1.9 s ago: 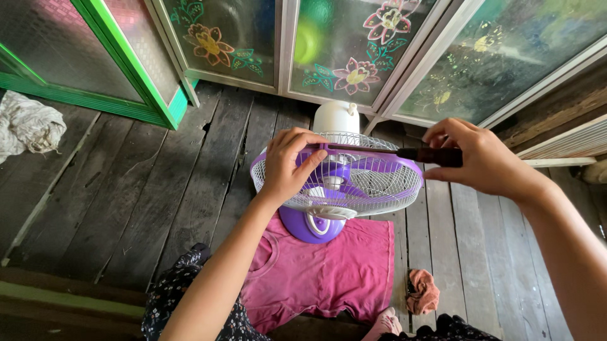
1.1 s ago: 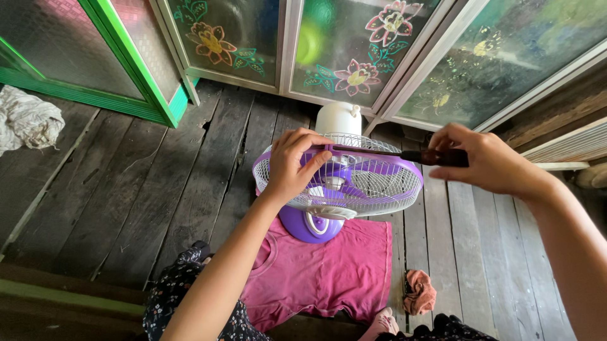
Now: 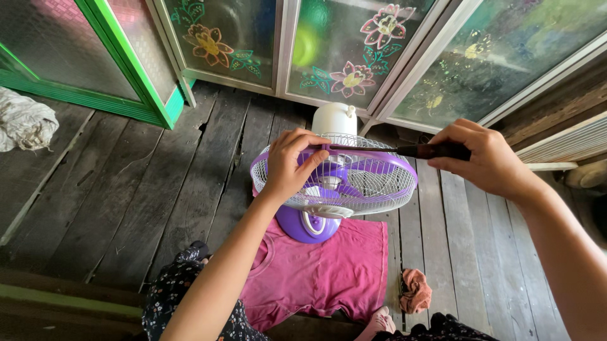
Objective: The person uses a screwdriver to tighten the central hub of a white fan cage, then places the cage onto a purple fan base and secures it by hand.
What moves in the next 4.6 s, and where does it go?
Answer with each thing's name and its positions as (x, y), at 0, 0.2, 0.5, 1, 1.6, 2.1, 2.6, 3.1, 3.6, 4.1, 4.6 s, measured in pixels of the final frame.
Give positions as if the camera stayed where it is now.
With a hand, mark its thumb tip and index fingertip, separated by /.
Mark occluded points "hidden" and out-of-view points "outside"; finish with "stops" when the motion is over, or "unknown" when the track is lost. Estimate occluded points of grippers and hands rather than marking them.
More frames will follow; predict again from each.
right hand: (432, 164)/(434, 146) (433, 162)/(431, 147) (432, 172)/(439, 145) (434, 162)/(428, 147) (441, 168)/(443, 147) (440, 168)/(437, 143) (445, 163)/(443, 146) (442, 170)/(447, 146) (440, 161)/(435, 148) (444, 166)/(449, 143) (441, 168)/(447, 146)

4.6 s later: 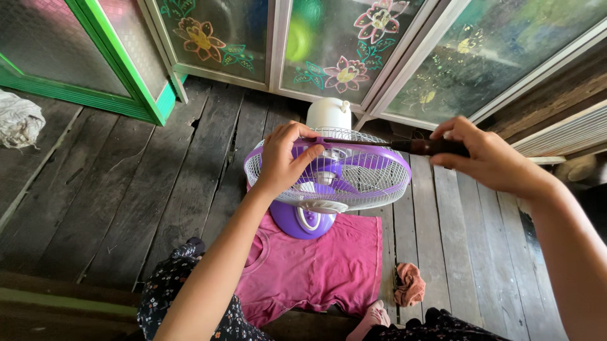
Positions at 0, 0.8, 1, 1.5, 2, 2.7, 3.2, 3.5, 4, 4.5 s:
right hand: (435, 160)/(441, 138) (436, 151)/(439, 139) (433, 159)/(445, 133) (435, 158)/(442, 143) (432, 169)/(431, 145) (431, 151)/(427, 149) (428, 164)/(429, 141) stops

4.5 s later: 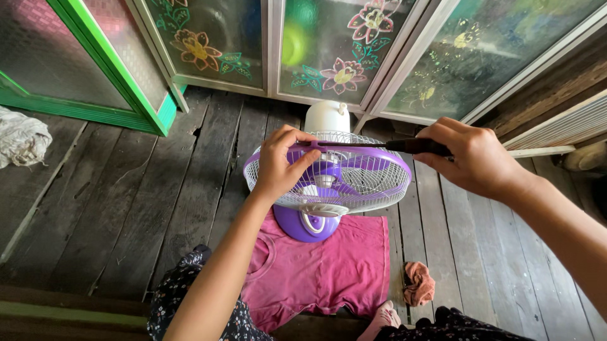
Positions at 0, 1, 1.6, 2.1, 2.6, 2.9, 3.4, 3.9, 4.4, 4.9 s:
dark-handled screwdriver: (389, 146) (451, 149) (381, 246) (348, 267) (341, 259) (344, 256) (349, 270) stops
purple and white table fan: (324, 177) (323, 177) (334, 172) (340, 161) (342, 161) (338, 168) (328, 175) (321, 164) (322, 170) (319, 173)
left hand: (319, 152)/(312, 142) (320, 151)/(315, 139) (322, 146)/(320, 135) (328, 146)/(324, 135) (341, 158)/(328, 134) (346, 170)/(324, 133) (301, 186)/(271, 137) (296, 158)/(264, 121) (293, 175)/(255, 135) (240, 220)/(241, 225)
right hand: (420, 158)/(424, 141) (453, 137)/(448, 137) (366, 251)/(387, 237) (331, 283)/(335, 270) (328, 276)/(330, 264) (334, 259)/(333, 250) (384, 184)/(411, 149) (376, 149)/(394, 120) (379, 166)/(402, 134) (382, 232)/(385, 221)

